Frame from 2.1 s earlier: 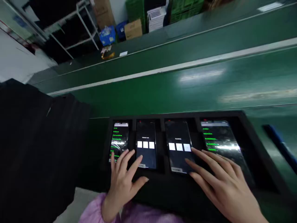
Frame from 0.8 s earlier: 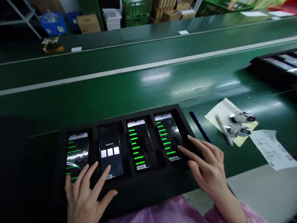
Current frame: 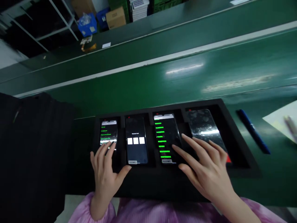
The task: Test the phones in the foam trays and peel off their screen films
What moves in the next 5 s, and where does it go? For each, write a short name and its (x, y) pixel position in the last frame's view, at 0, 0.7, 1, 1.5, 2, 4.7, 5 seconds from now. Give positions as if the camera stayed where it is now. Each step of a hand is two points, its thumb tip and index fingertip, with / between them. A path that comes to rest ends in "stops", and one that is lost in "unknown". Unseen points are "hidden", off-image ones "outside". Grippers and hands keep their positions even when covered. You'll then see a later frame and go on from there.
left hand: (127, 162)/(114, 143) (103, 167)/(96, 153) (105, 164)/(99, 151) (104, 168)/(97, 152) (83, 108)/(102, 110) (91, 113)/(101, 117) (87, 116)/(91, 118)
right hand: (179, 160)/(175, 147) (138, 163)/(138, 149) (146, 162)/(142, 151) unknown

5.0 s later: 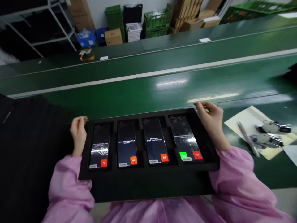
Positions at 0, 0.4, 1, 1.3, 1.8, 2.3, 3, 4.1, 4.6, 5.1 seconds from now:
left hand: (83, 119)/(87, 121) (117, 171)/(119, 156) (119, 173)/(119, 160) (122, 177)/(121, 162) (85, 180)/(82, 166) (88, 156)/(89, 141) (119, 140)/(120, 135) (97, 143)/(97, 135) (118, 143)/(121, 134) unknown
right hand: (196, 105)/(193, 108) (191, 170)/(184, 162) (174, 164)/(166, 154) (175, 153)/(168, 150) unknown

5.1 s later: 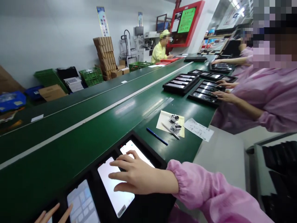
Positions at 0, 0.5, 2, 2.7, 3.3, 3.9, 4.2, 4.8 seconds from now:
black foam tray with four phones: (100, 192) (98, 184) (121, 116) stops
clear screen film: hidden hidden (137, 162) (142, 181) (136, 171) (129, 148) (130, 150) (127, 149)
right hand: (113, 189)/(110, 175) (152, 158)/(148, 144) (131, 155)/(132, 158) (157, 179)/(155, 188) (152, 163)/(152, 175) (130, 140)/(131, 140) stops

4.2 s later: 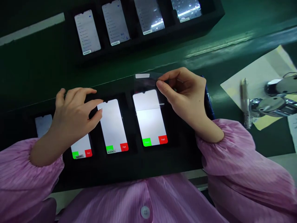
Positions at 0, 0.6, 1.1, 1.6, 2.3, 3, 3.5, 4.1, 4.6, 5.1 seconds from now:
clear screen film: (148, 96) (145, 92) (143, 94) (145, 95) (142, 121) (142, 119) stops
clear screen film: (113, 126) (113, 126) (113, 126) (113, 126) (113, 126) (101, 142) (94, 143) (114, 128) (115, 94) (121, 87)
left hand: (100, 107)/(101, 103) (119, 128)/(128, 122) (103, 104)/(102, 100) (98, 103)/(100, 105) (110, 203)/(117, 199) (71, 135)/(79, 137) (69, 140)/(81, 141) (69, 120)/(73, 115) (71, 113)/(73, 110) (67, 117)/(69, 119)
right hand: (156, 82)/(159, 83) (157, 83)/(157, 84) (155, 85)/(156, 86) (155, 84)/(157, 87) (145, 153)/(142, 153) (124, 161)/(124, 160) (123, 114)/(119, 105) (117, 141)/(121, 147) (115, 94)/(121, 93) (125, 98)/(136, 98)

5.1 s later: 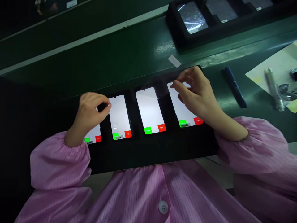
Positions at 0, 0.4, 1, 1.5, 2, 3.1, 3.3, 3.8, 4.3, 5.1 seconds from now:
clear screen film: (162, 77) (167, 92) (158, 111) (169, 113) stops
clear screen film: (120, 118) (120, 118) (114, 146) (120, 129) (124, 88) (131, 113) (124, 117) (125, 119) (126, 119) (121, 117)
clear screen film: (94, 134) (94, 134) (94, 134) (94, 134) (94, 134) (94, 134) (94, 134) (94, 134) (94, 134) (93, 125)
left hand: (111, 105)/(110, 108) (118, 136)/(126, 138) (95, 154)/(102, 156) (88, 120)/(91, 122) (87, 108)/(87, 107) (85, 106)/(88, 105) (86, 110)/(86, 103) (107, 119)/(111, 113) (113, 120)/(119, 113) (87, 109)/(89, 110)
right hand: (171, 83)/(181, 83) (178, 95)/(187, 95) (164, 126)/(161, 125) (140, 140)/(140, 143) (124, 81)/(126, 80) (139, 125)/(138, 128) (136, 129)/(135, 132) (138, 131)/(136, 134) (138, 131)/(133, 134) (126, 145)/(117, 150)

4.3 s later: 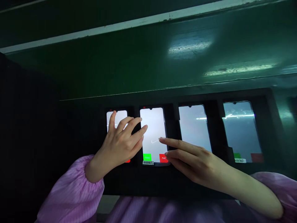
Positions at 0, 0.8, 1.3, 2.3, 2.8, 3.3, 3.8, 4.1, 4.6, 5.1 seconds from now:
clear screen film: (117, 133) (114, 138) (99, 156) (106, 113) (111, 106) (112, 108) (110, 116) (110, 125) (109, 142) (116, 136)
left hand: (140, 135)/(147, 128) (110, 115)/(112, 117) (82, 150)/(87, 159) (83, 120)/(87, 118) (92, 128)/(102, 127) (104, 149)/(112, 144) (84, 126)/(91, 122) (87, 127)/(96, 121) (94, 140)/(96, 128) (98, 168)/(103, 156)
right hand: (172, 156)/(166, 158) (161, 172)/(146, 174) (130, 169)/(123, 174) (123, 107)/(127, 107) (130, 102)/(129, 103) (130, 105)/(129, 106) (129, 111)/(128, 113) (125, 119)/(125, 120) (124, 134)/(122, 132) (144, 164)/(139, 153)

